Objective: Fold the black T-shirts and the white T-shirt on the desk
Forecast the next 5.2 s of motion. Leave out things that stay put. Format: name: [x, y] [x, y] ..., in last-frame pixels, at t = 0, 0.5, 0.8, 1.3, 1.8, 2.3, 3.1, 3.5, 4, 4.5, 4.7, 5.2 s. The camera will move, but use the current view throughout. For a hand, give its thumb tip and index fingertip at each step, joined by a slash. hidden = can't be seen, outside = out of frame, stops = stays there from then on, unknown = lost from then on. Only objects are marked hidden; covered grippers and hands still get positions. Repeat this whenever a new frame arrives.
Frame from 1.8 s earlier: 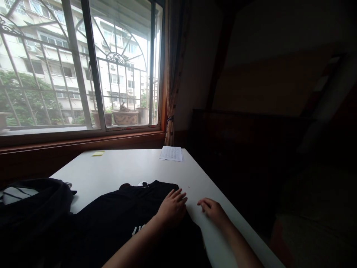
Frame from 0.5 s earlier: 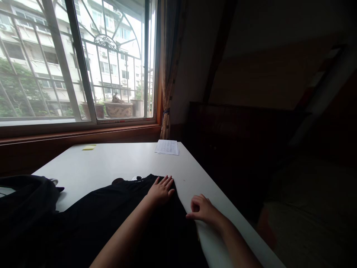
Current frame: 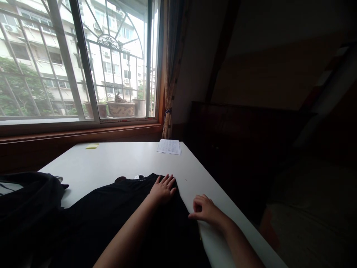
black T-shirt with white LIFE print: [133, 223] [133, 223] [133, 223] [133, 223] [134, 224] [133, 226] [132, 227] [130, 240] stops
left hand: [176, 190]/[176, 179] [173, 188]/[178, 180] [179, 208]/[182, 194] [176, 189]/[177, 179] [166, 187]/[168, 175] [163, 193]/[165, 178] [168, 192]/[176, 184] [179, 196]/[178, 183] [154, 206]/[157, 190] [112, 235]/[121, 211] [115, 235]/[123, 210] [113, 224]/[121, 207]
right hand: [188, 218]/[196, 213] [189, 218]/[196, 213] [189, 218]/[196, 213] [189, 219]/[196, 213] [190, 219]/[196, 213] [190, 218]/[196, 213] [190, 219]/[195, 214] [190, 222]/[196, 214] [190, 220]/[197, 214] [170, 212]/[166, 198] [166, 220]/[163, 202] [183, 221]/[178, 203]

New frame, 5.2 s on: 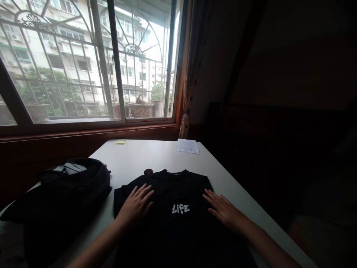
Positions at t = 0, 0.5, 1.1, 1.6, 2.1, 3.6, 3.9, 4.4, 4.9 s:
black T-shirt with white LIFE print: [172, 220] [169, 221] [166, 216] [170, 215] [170, 217] [169, 212] [165, 211] [170, 204] [170, 204]
left hand: [150, 203]/[155, 191] [125, 190]/[124, 179] [125, 183]/[123, 170] [146, 215]/[156, 209] [130, 221]/[134, 214] unknown
right hand: [208, 210]/[202, 195] [189, 203]/[184, 189] [151, 191]/[148, 190] [153, 193]/[157, 180] [162, 189]/[162, 180] [145, 176]/[143, 172] [145, 178]/[140, 176] [144, 186]/[139, 178] [144, 181]/[141, 173]

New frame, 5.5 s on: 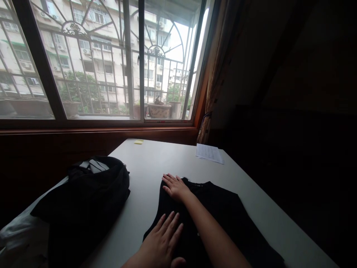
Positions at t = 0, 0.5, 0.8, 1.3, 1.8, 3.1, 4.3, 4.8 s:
black T-shirt with white LIFE print: [203, 227] [203, 227] [203, 227] [203, 227] [203, 227] [205, 226] [203, 233] [203, 240]
left hand: [183, 265]/[186, 226] outside/[186, 229] outside/[187, 231] [180, 266]/[186, 232] [179, 259]/[188, 235] [168, 227]/[175, 219] unknown
right hand: [164, 187]/[162, 178] [164, 187]/[162, 178] [164, 187]/[162, 178] [164, 187]/[162, 178] [164, 188]/[162, 178] [164, 187]/[162, 178] [168, 189]/[163, 181] [161, 200]/[159, 186]

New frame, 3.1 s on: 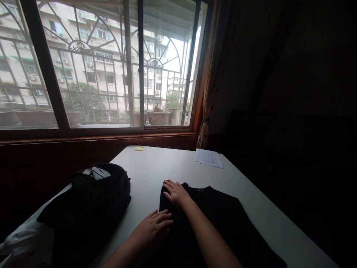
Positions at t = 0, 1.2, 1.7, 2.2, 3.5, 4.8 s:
black T-shirt with white LIFE print: [204, 229] [203, 236] [201, 238] [202, 240] [202, 253] [202, 258]
right hand: [164, 193]/[162, 184] [168, 194]/[163, 186] [161, 205]/[159, 192] [159, 196]/[159, 185] [194, 220]/[189, 204] [267, 259]/[256, 242]

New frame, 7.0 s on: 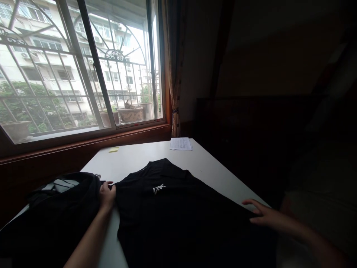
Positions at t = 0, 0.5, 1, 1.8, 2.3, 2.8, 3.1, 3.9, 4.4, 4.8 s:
left hand: [114, 185]/[114, 184] [111, 233]/[115, 220] unknown
right hand: [253, 218]/[240, 205] [240, 185]/[237, 180] [222, 177]/[223, 169] [224, 179]/[221, 171] [183, 177]/[179, 173] [170, 186]/[168, 187] [169, 181]/[169, 182] [169, 178]/[169, 178] [165, 185]/[160, 182] [166, 186]/[160, 179]

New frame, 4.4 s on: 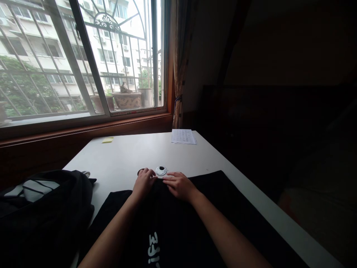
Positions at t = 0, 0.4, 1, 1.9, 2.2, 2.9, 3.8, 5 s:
right hand: [168, 187]/[162, 184] [168, 188]/[161, 179] [180, 185]/[174, 177] [189, 180]/[184, 175] [188, 180]/[184, 175] [189, 182]/[184, 175] [177, 191]/[166, 185] [161, 192]/[156, 181]

